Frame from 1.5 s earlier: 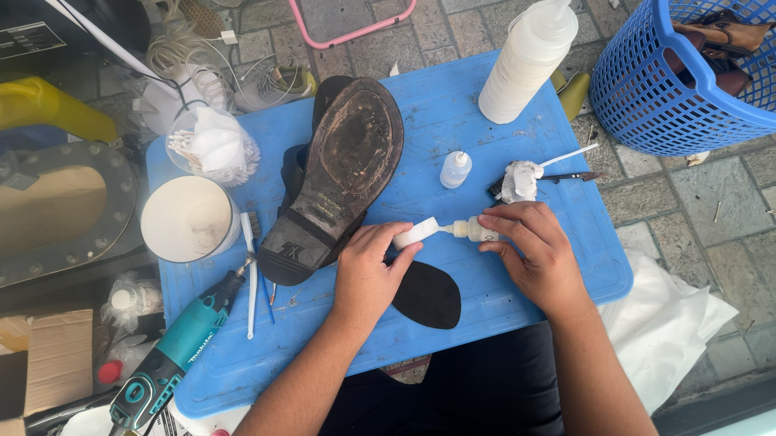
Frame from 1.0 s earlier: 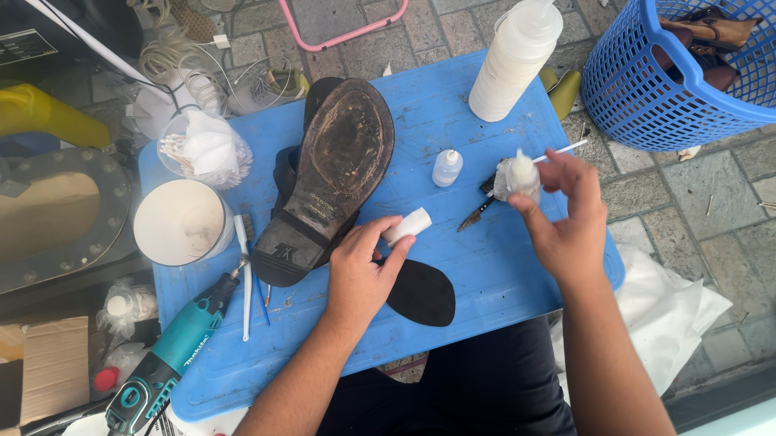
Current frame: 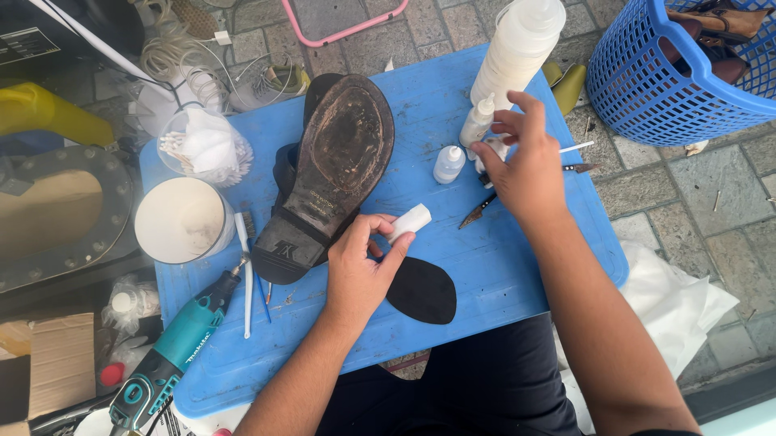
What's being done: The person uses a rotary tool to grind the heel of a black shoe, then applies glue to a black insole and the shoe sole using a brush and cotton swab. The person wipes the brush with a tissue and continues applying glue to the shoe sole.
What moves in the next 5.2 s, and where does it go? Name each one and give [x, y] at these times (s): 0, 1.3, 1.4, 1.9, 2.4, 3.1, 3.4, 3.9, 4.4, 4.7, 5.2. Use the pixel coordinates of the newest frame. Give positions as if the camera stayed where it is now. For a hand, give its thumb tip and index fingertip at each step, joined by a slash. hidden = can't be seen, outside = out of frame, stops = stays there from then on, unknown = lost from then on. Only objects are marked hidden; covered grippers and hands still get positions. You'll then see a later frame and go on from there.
small white sponge: [410, 223] [489, 235] [512, 232] [602, 214] [549, 208] [541, 210] [582, 234] [551, 208] [568, 208] [603, 232] [567, 236]
black oval sole pad: [423, 291] [423, 291] [425, 285] [545, 242] [547, 240] stops
left hand: [410, 234]/[388, 231] [429, 285]/[393, 264] [429, 293]/[390, 255] [527, 236]/[511, 207] [534, 283]/[527, 241] [529, 278]/[524, 240] [528, 276]/[523, 240] [531, 275]/[527, 240] [530, 273]/[528, 241] [524, 276]/[526, 243] [524, 278]/[528, 241]
right hand: [472, 146]/[509, 94] [497, 250]/[496, 233] [523, 245]/[519, 229] [619, 230]/[620, 211] [561, 227]/[560, 209] [551, 234]/[549, 215] [593, 258]/[591, 238] [560, 230]/[557, 210] [575, 229]/[578, 212] [611, 251]/[612, 232] [578, 260]/[575, 241]

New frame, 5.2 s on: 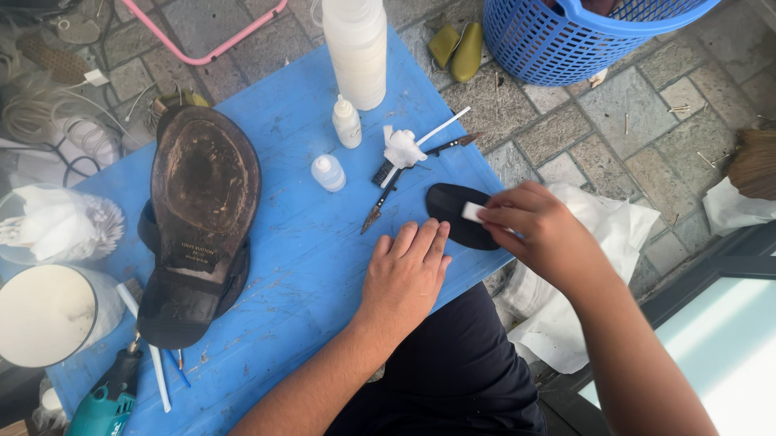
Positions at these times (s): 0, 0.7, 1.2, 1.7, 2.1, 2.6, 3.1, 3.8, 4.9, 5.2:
small white sponge: [474, 212] [525, 216] [446, 198] [480, 214] [465, 215] [488, 218] [459, 212] [457, 224] [483, 217] [530, 215]
black oval sole pad: [463, 217] [464, 214] [463, 224] [463, 216] [462, 218] [465, 217] [465, 220] [469, 212] [475, 208] [477, 207]
left hand: [448, 262]/[443, 225] [447, 261]/[442, 224] [446, 262]/[444, 233] [447, 263]/[441, 231] [443, 263]/[439, 231] [444, 265]/[439, 231] [447, 265]/[443, 232] [415, 231]/[412, 217] [446, 210]/[449, 182] [443, 211]/[448, 181]
right hand: [490, 233]/[482, 216] [536, 232]/[542, 217] [457, 215]/[460, 201] [492, 228]/[492, 212] [479, 231]/[479, 220] [501, 238]/[505, 223] [469, 229]/[474, 213] [467, 241]/[469, 230] [501, 238]/[499, 220] [538, 230]/[539, 218]

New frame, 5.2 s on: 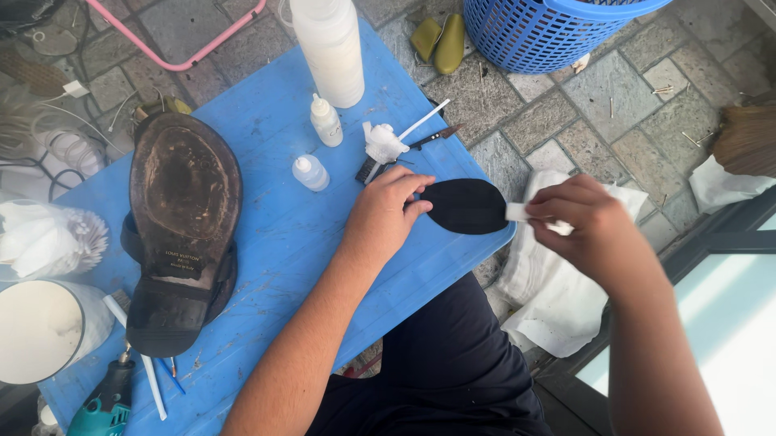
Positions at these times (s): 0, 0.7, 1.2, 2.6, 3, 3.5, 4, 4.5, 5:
small white sponge: [518, 212] [486, 224] [514, 218] [439, 203] [491, 198] [468, 187] [531, 228] [564, 195] [540, 182]
black oval sole pad: [464, 206] [463, 208] [463, 209] [456, 221] [478, 218] [482, 221] [481, 218] [491, 225] [233, 84]
left hand: [432, 211]/[435, 181] [431, 213]/[435, 184] [427, 209]/[430, 185] [466, 241]/[427, 178] [462, 238]/[447, 176] [465, 240]/[449, 184] [463, 238]/[447, 184] [478, 234]/[474, 187] [203, 104]/[147, 31]
right hand: [527, 226]/[527, 215] [504, 242]/[502, 228] [524, 232]/[525, 216] [454, 222]/[450, 204] [509, 213]/[504, 198] [481, 207]/[481, 192] [542, 239]/[544, 229] [575, 206]/[584, 194] [517, 217]/[519, 217]

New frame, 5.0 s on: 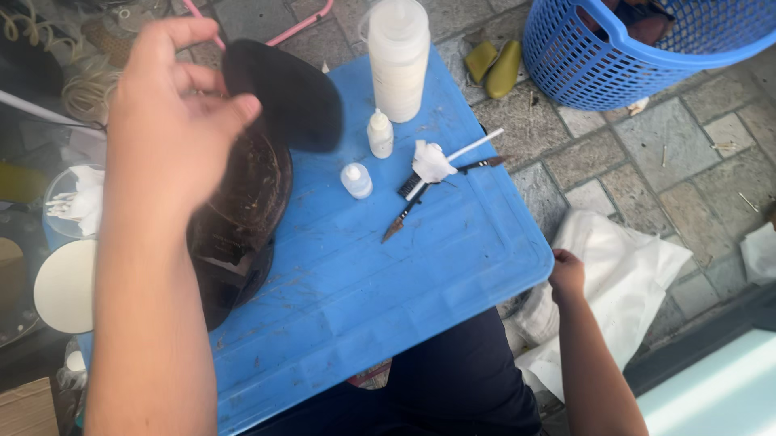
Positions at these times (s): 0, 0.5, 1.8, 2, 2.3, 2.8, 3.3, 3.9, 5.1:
small white sponge: [567, 219] [552, 207] hidden hidden hidden hidden hidden hidden hidden
black oval sole pad: [285, 96] [328, 113] [292, 126] stops
black sandal with worn brown sole: [240, 212] [240, 212] [222, 229] [262, 260] [305, 323] [290, 349] [297, 346] [293, 348] [294, 353]
white toothbrush with black bristles: [458, 154] [458, 154] [458, 154] [458, 154] [458, 154] [458, 154] [458, 154] [430, 179] [359, 272]
crumpled white tissue: [432, 161] [432, 161] [432, 161] [432, 161] [432, 161] [432, 161] [409, 166] [392, 203] [392, 203]
left hand: [253, 111]/[212, 36] [295, 103]/[277, 58] [251, 304]/[148, 257] [271, 347]/[165, 308] [317, 417]/[243, 364] [289, 306]/[225, 238] [271, 266]/[258, 238] [260, 271]/[250, 249] [316, 285]/[324, 256]
right hand: [537, 249]/[538, 250] [564, 204]/[594, 208] [286, 244]/[288, 197] [297, 248]/[291, 207] [326, 293]/[314, 263] [353, 286]/[348, 257] [424, 178]/[416, 154] [428, 178]/[419, 174] [358, 288]/[344, 287]

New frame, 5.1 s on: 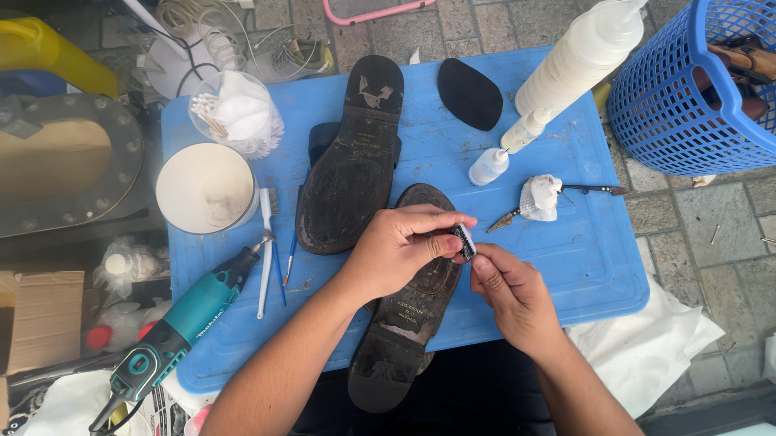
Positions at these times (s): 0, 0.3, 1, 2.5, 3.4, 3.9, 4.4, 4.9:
white toothbrush with black bristles: [470, 248] [452, 250] [461, 240] [642, 292] [570, 299] [449, 335] [420, 330] [422, 311]
left hand: [462, 244]/[476, 221] [447, 233]/[466, 233] [457, 230]/[470, 219] [518, 310]/[493, 303] [526, 277]/[529, 264] [456, 269]/[465, 247] [443, 270]/[456, 255] [438, 264]/[455, 235]
right hand: [479, 261]/[458, 257] [468, 266]/[446, 269] [472, 250]/[451, 260] [592, 288]/[592, 262] [533, 267]/[515, 275] [457, 288]/[441, 312] [451, 294]/[438, 316] [459, 279]/[437, 294]

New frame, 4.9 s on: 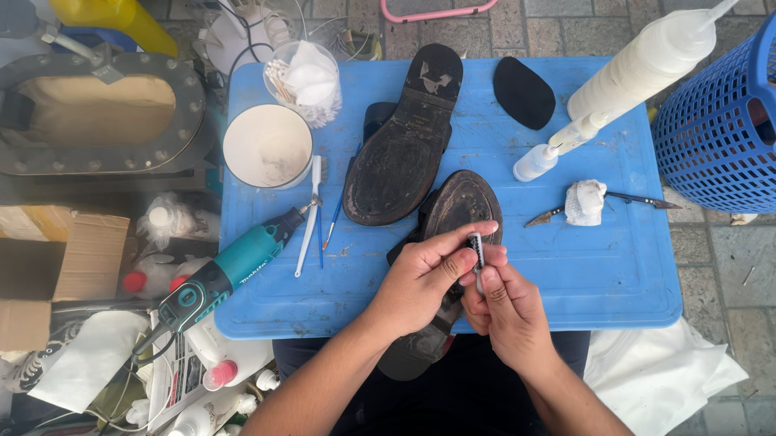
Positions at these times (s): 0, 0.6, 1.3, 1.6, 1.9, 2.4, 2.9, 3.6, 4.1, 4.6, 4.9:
black sandal with worn brown sole: [446, 242] [446, 242] [446, 242] [446, 242] [446, 242] [446, 242] [446, 242] [454, 269] [451, 269] stops
white toothbrush with black bristles: [480, 274] [486, 294] [483, 295] [495, 290] [489, 272] [490, 262] [495, 265] [489, 216] [472, 227] [466, 229] [459, 247]
left hand: [474, 252]/[493, 227] [476, 251]/[493, 234] [488, 273]/[498, 239] [486, 274]/[494, 228] [475, 291]/[487, 253] [481, 275]/[483, 255] [498, 266]/[491, 250] [483, 318]/[415, 225] [476, 324]/[417, 230] stops
right hand: [490, 272]/[466, 284] [497, 269]/[474, 287] [494, 274]/[474, 292] [498, 270]/[481, 287] [488, 291]/[482, 280] [498, 279]/[494, 255] [502, 272]/[499, 251] [498, 235]/[487, 201] [492, 242]/[475, 214] [490, 246]/[471, 218] [487, 260]/[463, 224]

